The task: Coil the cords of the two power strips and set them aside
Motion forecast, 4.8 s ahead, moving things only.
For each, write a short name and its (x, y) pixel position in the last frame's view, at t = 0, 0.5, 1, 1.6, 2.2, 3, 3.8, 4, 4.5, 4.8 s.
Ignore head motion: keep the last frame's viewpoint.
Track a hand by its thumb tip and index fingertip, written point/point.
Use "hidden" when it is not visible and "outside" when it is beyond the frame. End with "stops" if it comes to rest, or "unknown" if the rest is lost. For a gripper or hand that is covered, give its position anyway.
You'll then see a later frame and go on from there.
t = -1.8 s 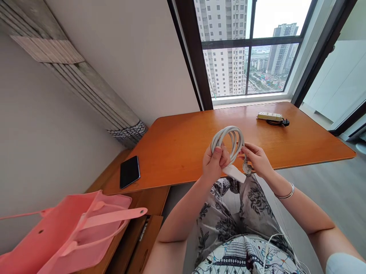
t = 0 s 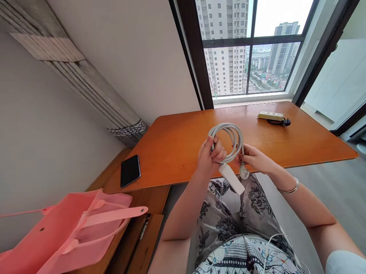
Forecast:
white power strip with white cord: (232, 178) (246, 178) (253, 153) (253, 144) (252, 150) (251, 154) (251, 155) (251, 154) (253, 151) (254, 149)
left hand: (210, 130)/(214, 144) (206, 130)/(211, 140) (212, 131)/(215, 148) (217, 138)/(223, 147) (230, 138)/(229, 152) (239, 148)/(241, 146) (234, 147)/(237, 159) (234, 146)/(237, 158) (231, 144)/(242, 157) (232, 145)/(239, 156)
right hand: (236, 158)/(232, 151) (226, 180)/(234, 152) (245, 162)/(239, 147) (250, 144)/(246, 145) (250, 152)/(243, 152) (248, 154)/(244, 154) (249, 156)/(245, 155) (249, 155)/(245, 153) (253, 151)/(249, 149) (253, 149)/(250, 147)

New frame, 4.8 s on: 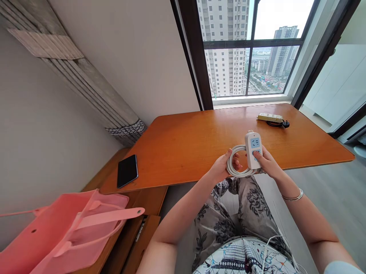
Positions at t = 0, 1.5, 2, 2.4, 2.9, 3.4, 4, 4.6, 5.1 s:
white power strip with white cord: (254, 151) (299, 136) stops
left hand: (232, 146)/(238, 157) (225, 151)/(226, 151) (226, 153)/(226, 154) (226, 153)/(227, 155) (226, 154)/(226, 154) (225, 149)/(224, 148) (206, 137)/(209, 140) stops
right hand: (253, 150)/(249, 148) (297, 133)/(296, 137) (295, 135)/(295, 136) unknown

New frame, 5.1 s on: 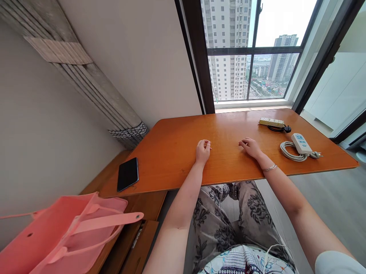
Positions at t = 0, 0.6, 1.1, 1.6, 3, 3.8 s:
white power strip with white cord: (301, 144) (301, 144) (301, 144) (301, 144) hidden (252, 127)
left hand: (209, 142)/(210, 144) (209, 142)/(210, 144) (209, 142)/(210, 144) (214, 146)/(214, 147) (214, 147)/(215, 148) (219, 146)/(219, 147)

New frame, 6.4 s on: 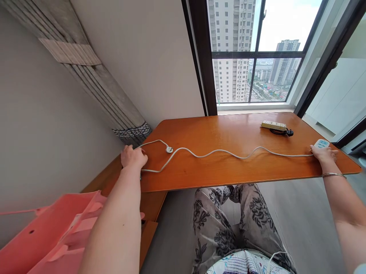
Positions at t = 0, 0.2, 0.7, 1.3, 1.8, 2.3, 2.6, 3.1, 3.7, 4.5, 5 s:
yellow power strip with black cord: (274, 126) (274, 126) (274, 126) (275, 126) (276, 127) (277, 125) (268, 118) (255, 111) (301, 122) (353, 152) (339, 147)
left hand: (144, 155)/(146, 153) (160, 144)/(161, 143) (201, 154)/(201, 152) (183, 149)/(186, 149) (204, 148)/(207, 149) (221, 154)/(224, 155) (225, 153)/(228, 149) (247, 149)/(244, 133) (205, 128)/(207, 127) (155, 131)/(159, 130) (160, 139)/(164, 139)
right hand: (310, 144)/(326, 146) (308, 142)/(325, 143) (276, 133)/(280, 126) (276, 131)/(286, 123) (280, 134)/(288, 128) (278, 135)/(287, 129) (270, 128)/(273, 126) (250, 124)/(252, 127) (290, 131)/(287, 132) (342, 154)/(343, 154) (324, 153)/(344, 155)

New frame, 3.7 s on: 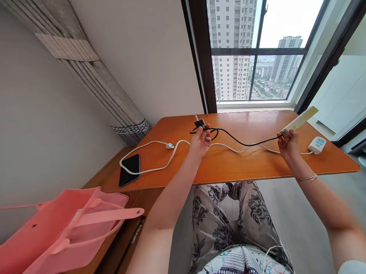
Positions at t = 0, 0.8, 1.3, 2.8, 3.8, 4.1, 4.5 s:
white power strip with white cord: (317, 145) (317, 145) (317, 145) (317, 145) (282, 144) (282, 142) (267, 144)
yellow power strip with black cord: (300, 120) (351, 150) (337, 146) (328, 152) (289, 152) (290, 150) (281, 150)
left hand: (203, 126)/(205, 125) (153, 129)/(157, 127) (159, 137)/(162, 137) (195, 160)/(194, 145) (216, 141)/(215, 138) (213, 140)/(210, 141) (247, 154)/(239, 139)
right hand: (289, 129)/(286, 131) (340, 153)/(341, 153) (323, 151)/(342, 154) (245, 155)/(241, 153) (276, 20)/(264, 48) (297, 8)/(278, 33) outside/(258, 17)

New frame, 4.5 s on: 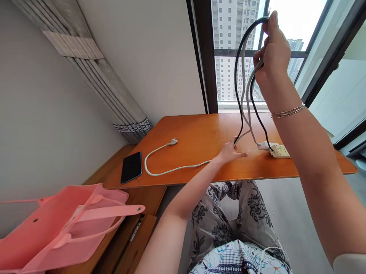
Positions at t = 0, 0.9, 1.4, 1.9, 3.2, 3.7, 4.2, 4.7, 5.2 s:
white power strip with white cord: (266, 145) (228, 145) (228, 146) (228, 151) (233, 143) (241, 157) (241, 161) (238, 158) (234, 159)
yellow power strip with black cord: (281, 151) (228, 150) (228, 151) (211, 165) (229, 156) (228, 170) stops
left hand: (248, 154)/(239, 139) (218, 133)/(217, 137) (215, 135)/(216, 138) (216, 132)/(214, 137) (232, 132)/(229, 133) (242, 140)/(240, 142) (236, 138)/(238, 141) (232, 130)/(232, 130) (240, 152)/(240, 129)
right hand: (283, 4)/(262, 23) (298, 74)/(301, 81) (300, 87)/(300, 88) (281, 117)/(284, 116) (233, 159)/(244, 165) (230, 111)/(235, 120) (237, 119)/(240, 128) (240, 120)/(244, 131) (242, 131)/(241, 133)

